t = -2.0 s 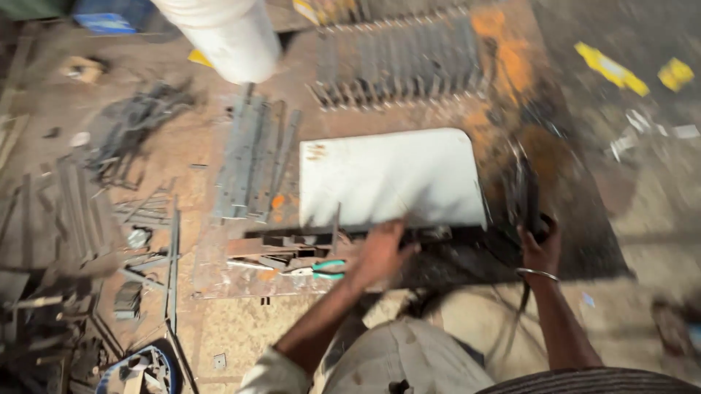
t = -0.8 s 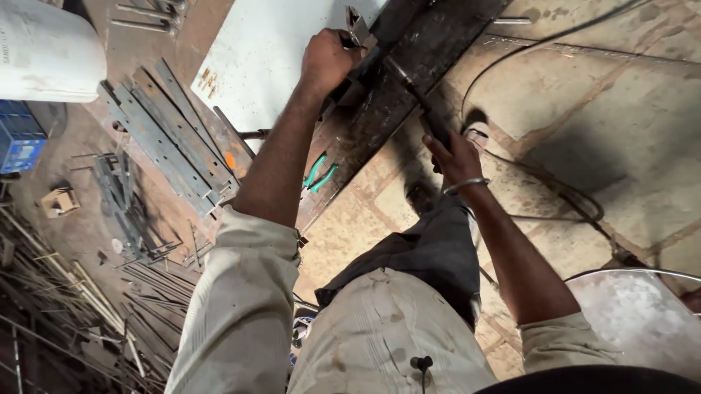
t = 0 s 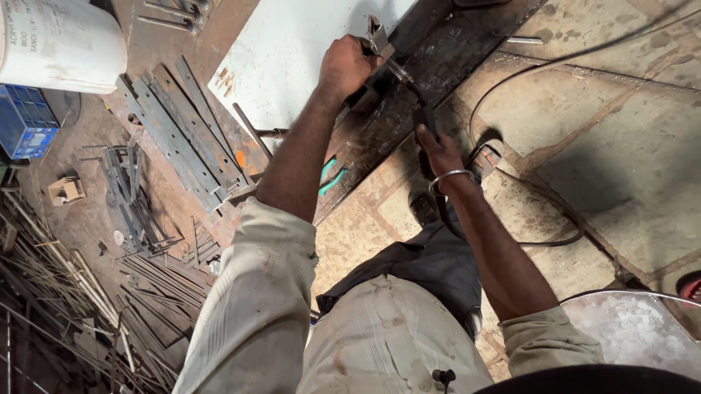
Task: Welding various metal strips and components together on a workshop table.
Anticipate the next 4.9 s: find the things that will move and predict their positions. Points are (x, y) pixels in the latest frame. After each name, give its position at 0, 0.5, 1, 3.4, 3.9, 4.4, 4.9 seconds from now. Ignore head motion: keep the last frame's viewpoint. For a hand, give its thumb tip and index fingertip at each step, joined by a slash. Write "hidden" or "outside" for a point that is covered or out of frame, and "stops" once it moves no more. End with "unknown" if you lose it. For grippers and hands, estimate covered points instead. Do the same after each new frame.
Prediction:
black MIG welding torch with cable: (424, 120) (423, 119) (424, 120) outside outside outside outside
left hand: (382, 60)/(371, 64) (380, 58)/(372, 60) (381, 61)/(369, 55) (387, 175)/(386, 186) (391, 165)/(398, 177) (445, 89)/(440, 100) (451, 71)/(443, 88)
right hand: (422, 127)/(419, 145) (420, 124)/(420, 143) (419, 124)/(421, 144) outside outside outside outside

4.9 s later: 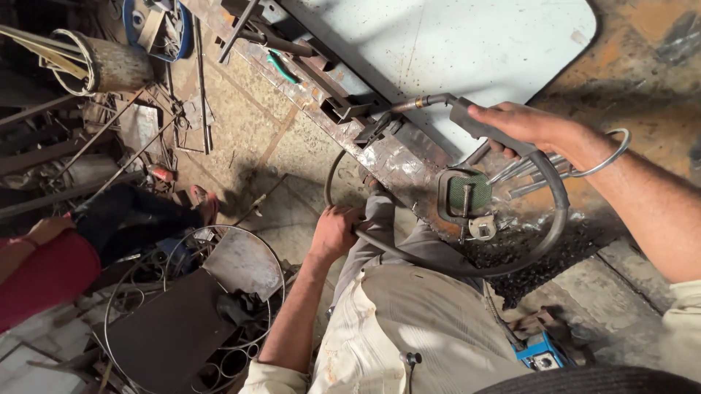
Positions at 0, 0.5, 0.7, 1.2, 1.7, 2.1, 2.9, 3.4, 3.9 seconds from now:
black MIG welding torch with cable: (482, 125) (478, 124) (479, 124) (482, 125) (488, 131) (486, 146) (478, 149) (475, 151) (476, 156)
left hand: (370, 225)/(362, 218) (372, 228)/(362, 221) (371, 231)/(360, 224) (372, 237)/(362, 232) (362, 245)/(362, 236) (365, 249)/(360, 243) (368, 252)/(361, 248) stops
right hand: (474, 109)/(484, 139) (470, 111)/(483, 140) (469, 110)/(486, 139) (472, 112)/(489, 141) (479, 115)/(484, 145) (480, 130)/(482, 159) (470, 130)/(473, 156) (469, 137)/(473, 163) (471, 142)/(477, 167)

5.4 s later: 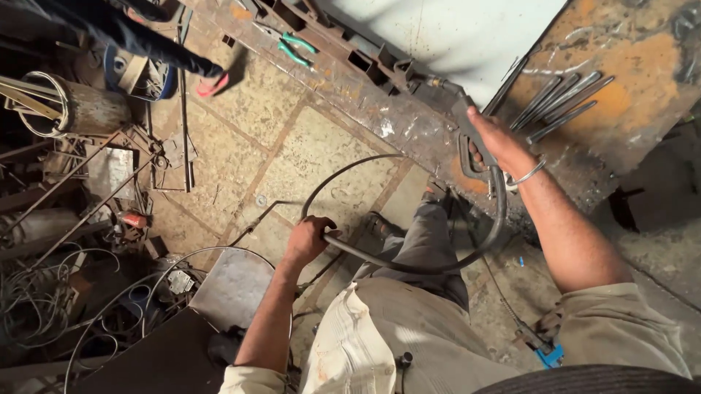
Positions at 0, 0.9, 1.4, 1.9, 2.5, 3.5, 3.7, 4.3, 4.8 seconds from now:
black MIG welding torch with cable: (469, 124) (461, 130) (456, 134) (455, 140) (452, 143) (455, 149) (450, 153) stops
left hand: (341, 233)/(332, 227) (332, 246)/(324, 241) (326, 249)/(321, 244) (326, 248)/(320, 245) (324, 247)/(318, 244) (321, 248)/(314, 243) (319, 249)/(313, 244) (316, 252)/(311, 249) (315, 254)/(310, 252)
right hand: (471, 109)/(467, 134) (465, 115)/(460, 138) (462, 120)/(456, 143) (457, 125)/(451, 146) (457, 127)/(451, 146) (456, 132)/(451, 149) (451, 137)/(444, 155) (446, 139)/(440, 158) (444, 140)/(437, 158)

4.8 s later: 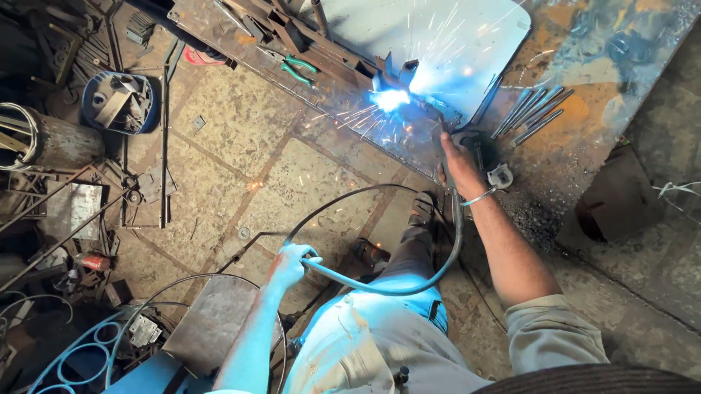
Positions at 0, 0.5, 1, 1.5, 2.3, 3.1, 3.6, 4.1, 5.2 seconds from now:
black MIG welding torch with cable: (446, 149) (445, 152) (457, 156) (427, 157) (423, 147) (476, 172) (472, 173) (402, 181) (351, 136)
left hand: (319, 260)/(313, 259) (319, 261)/(311, 257) (312, 262)/(307, 260) (312, 281)/(315, 274) (316, 273)/(309, 275) (278, 235)/(275, 233) (350, 189)/(344, 168) (328, 147)/(331, 133) (350, 111)/(342, 132)
right hand: (444, 135)/(437, 155) (447, 134)/(438, 158) (469, 145)/(450, 159) (424, 156)/(422, 168) (423, 152)/(417, 164) (498, 163)/(468, 173) (496, 165)/(465, 166) (404, 183)/(388, 183) (339, 139)/(357, 146)

